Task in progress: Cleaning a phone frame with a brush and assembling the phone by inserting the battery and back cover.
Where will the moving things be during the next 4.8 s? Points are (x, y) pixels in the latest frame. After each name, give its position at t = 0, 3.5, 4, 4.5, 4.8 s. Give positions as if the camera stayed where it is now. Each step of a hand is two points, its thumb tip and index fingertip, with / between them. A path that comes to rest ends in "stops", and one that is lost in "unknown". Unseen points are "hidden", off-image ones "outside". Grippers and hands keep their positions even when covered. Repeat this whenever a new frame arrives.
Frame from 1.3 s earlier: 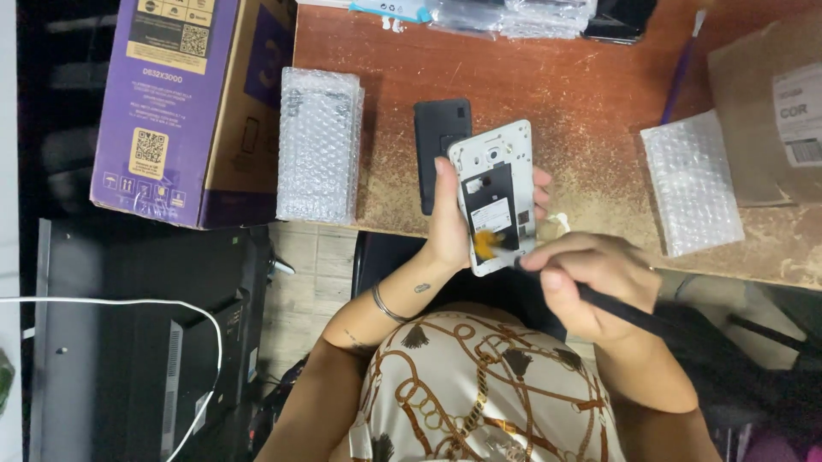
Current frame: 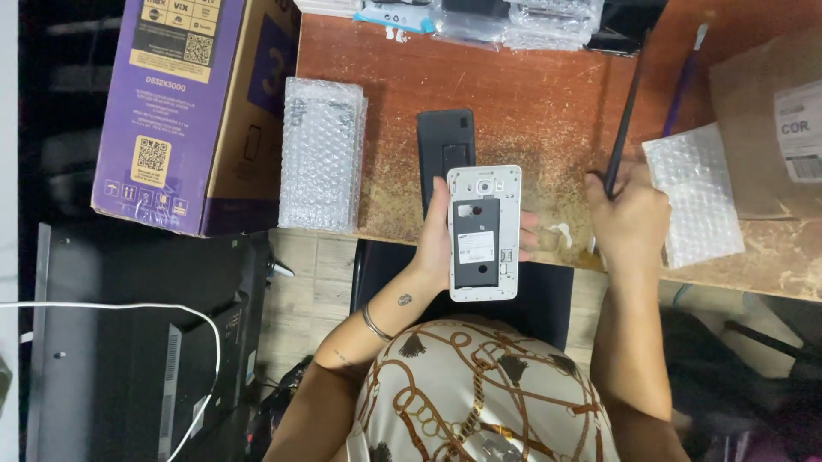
white phone frame: (484, 234) hidden hidden (487, 168) (497, 168)
black-handled brush: (620, 139) (632, 116) stops
right hand: (593, 178)/(613, 177) outside outside outside outside

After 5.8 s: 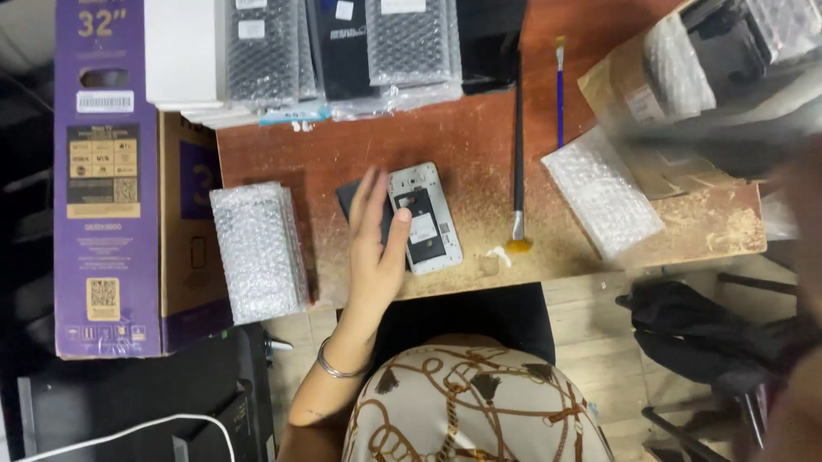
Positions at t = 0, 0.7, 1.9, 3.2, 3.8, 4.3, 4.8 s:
black-handled brush: (519, 141) (536, 167) (571, 355) (591, 315) (511, 162) (509, 176) (509, 176)
Samsung battery: hidden (443, 247) (462, 264) (457, 269) (423, 278) (443, 289) (459, 275)
left hand: (409, 216)/(392, 176) (433, 223)/(460, 193) (449, 231)/(487, 243) (440, 235)/(491, 225) (444, 294)/(448, 251) (427, 307)/(421, 229) (408, 204)/(394, 157)

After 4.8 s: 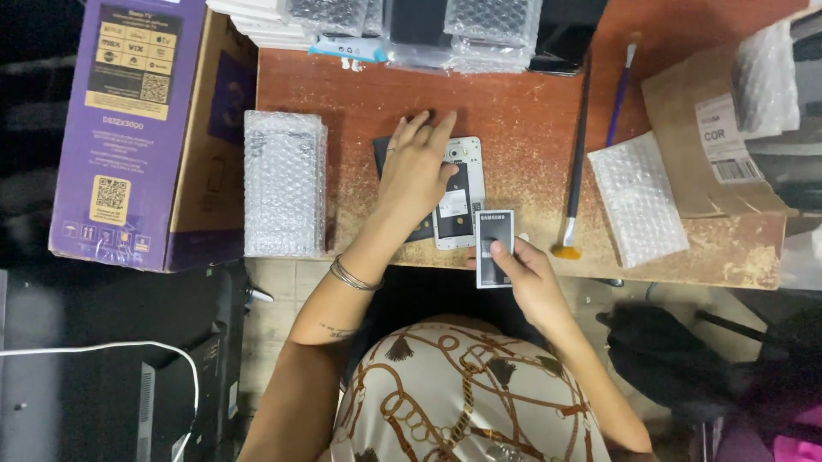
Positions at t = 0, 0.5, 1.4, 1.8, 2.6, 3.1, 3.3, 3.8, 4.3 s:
white phone frame: (457, 193) (466, 190) (444, 197) (455, 203) (461, 212) (470, 221) (464, 219) (465, 214) (466, 202)
Samsung battery: (495, 249) (501, 247) (548, 218) (532, 255) (497, 259) (472, 247) (465, 240) (460, 228) (468, 217)
left hand: (452, 169)/(452, 116) (466, 172)/(471, 177) (407, 151)/(462, 140) (412, 160)/(476, 142) (415, 173)/(486, 150) (421, 169)/(503, 162) (417, 171)/(496, 162) (412, 166)/(494, 157) (438, 159)/(487, 162)
right hand: (490, 242)/(479, 251) (502, 243)/(488, 244) (561, 229)/(528, 221) (520, 272)/(511, 259) (505, 276)/(510, 269) (473, 300)/(469, 261) (470, 294)/(462, 249) (482, 268)/(461, 234) (486, 253)/(486, 239)

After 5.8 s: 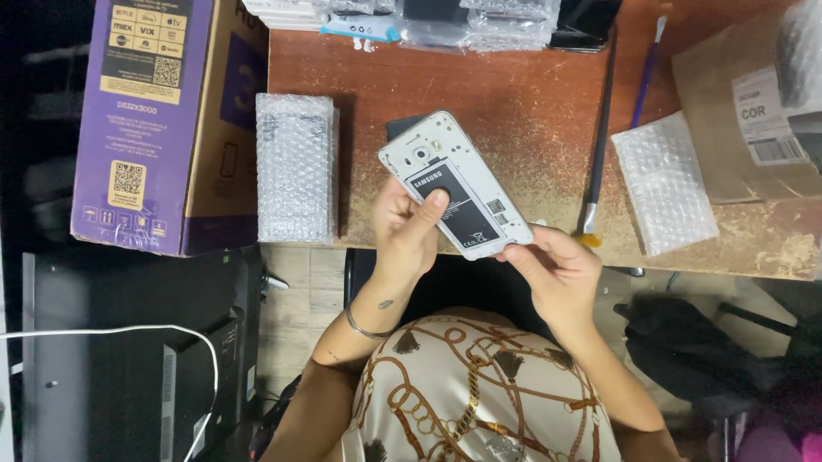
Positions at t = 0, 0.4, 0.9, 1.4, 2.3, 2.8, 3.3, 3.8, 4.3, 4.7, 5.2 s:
white phone frame: (456, 186) (468, 193) (426, 187) (388, 194) (342, 193) (427, 178) (485, 200) (491, 200) (498, 216) (518, 232) (520, 227)
Samsung battery: (455, 207) hidden hidden hidden (335, 211) (425, 191) hidden hidden hidden hidden hidden
dark phone back cover: (401, 131) (401, 131) (401, 131) (401, 131) (419, 208) (528, 265) (508, 214) (518, 208) (522, 221) (521, 232) (522, 229)
left hand: (441, 189)/(431, 153) (439, 174)/(446, 130) (385, 170)/(446, 117) (340, 186)/(404, 124) (328, 191)/(338, 172) (431, 163)/(451, 142) (514, 183)/(522, 167) (529, 197)/(530, 174) (530, 232)/(534, 176) (523, 232)/(534, 185) (510, 237)/(512, 211)
right hand: (506, 250)/(515, 231) (500, 245)/(510, 247) (459, 256)/(447, 253) (430, 276)/(417, 266) (439, 263)/(437, 262) (577, 226)/(582, 211) (524, 147)/(519, 140) (531, 140)/(535, 133) (534, 158)/(541, 148) (554, 166)/(549, 159) (548, 188)/(547, 179)

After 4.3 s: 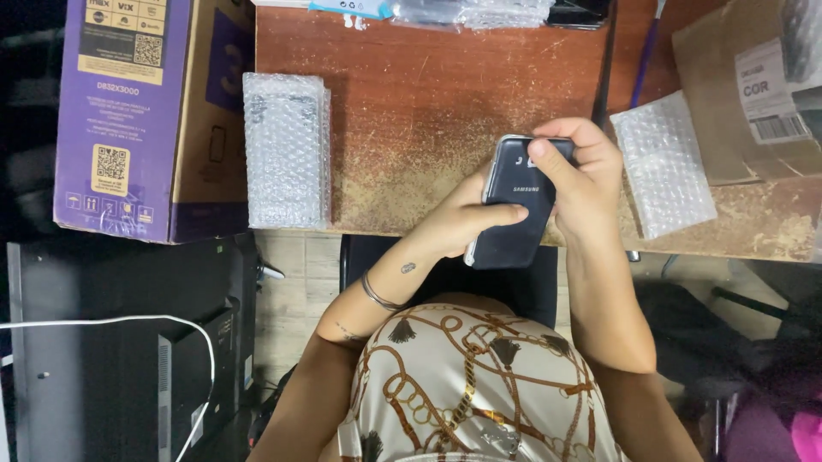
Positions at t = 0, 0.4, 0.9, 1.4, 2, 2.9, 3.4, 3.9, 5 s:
white phone frame: (495, 199) (515, 214) (517, 208) (538, 189) (530, 185) (511, 177) (537, 202) (554, 188) (534, 185)
dark phone back cover: (519, 203) (519, 214) (520, 210) (547, 194) (532, 189) (517, 183) (542, 210) (559, 192) (534, 187)
left hand: (528, 214)/(531, 157) (520, 214)/(531, 166) (507, 220)/(509, 193) (523, 218)/(516, 193) (503, 197)/(502, 192) (502, 183)/(493, 174) (526, 199)/(514, 197) (542, 210)/(528, 179) (507, 218)/(497, 214)
right hand: (531, 138)/(539, 127) (552, 145)/(547, 139) (546, 167)/(545, 158) (596, 147)/(589, 142) (547, 184)/(559, 145) (569, 168)/(551, 164) (563, 173)/(550, 169) (606, 150)/(590, 154) (558, 143)/(556, 128)

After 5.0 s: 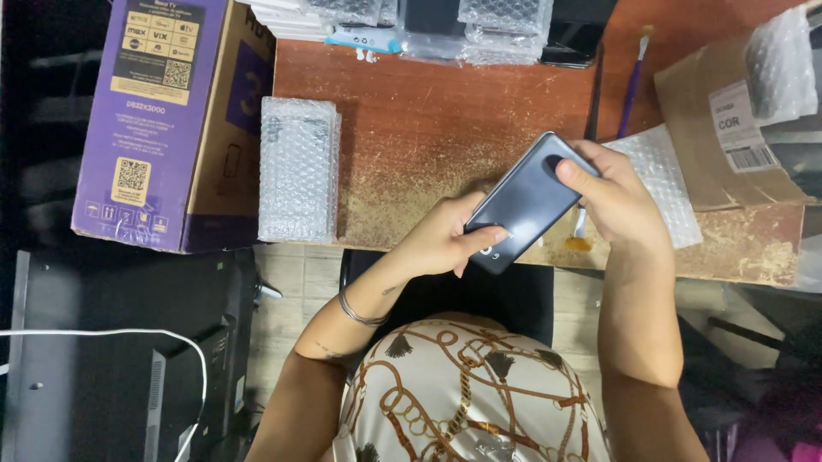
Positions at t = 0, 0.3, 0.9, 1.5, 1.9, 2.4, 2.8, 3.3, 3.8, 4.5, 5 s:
white phone frame: (530, 203) (541, 199) (502, 231) (491, 225) (450, 200) (436, 191) (417, 182) (381, 175) (403, 159) (464, 174) (480, 184)
bubble wrap pouch: (661, 180) (661, 180) (661, 180) (661, 180) (654, 168) (666, 188) (534, 201) (502, 218) (519, 178) (525, 197) (515, 200)
left hand: (505, 233)/(496, 229) (506, 232)/(506, 220) (490, 248)/(510, 201) (491, 211)/(499, 196) (437, 189)/(434, 163) (420, 182)/(412, 152) (398, 173)/(375, 142) (372, 178)/(356, 161) (395, 155)/(358, 130) (466, 172)/(458, 158) (491, 195)/(491, 165)
right hand: (553, 166)/(551, 152) (553, 181)/(567, 171) (514, 278)/(502, 278) (516, 272)/(499, 269) (603, 202)/(697, 174) (620, 216)/(692, 185) (604, 190)/(621, 156) (528, 270)/(455, 229) (496, 225)/(531, 135) (486, 231)/(528, 148) (472, 215)/(524, 162)

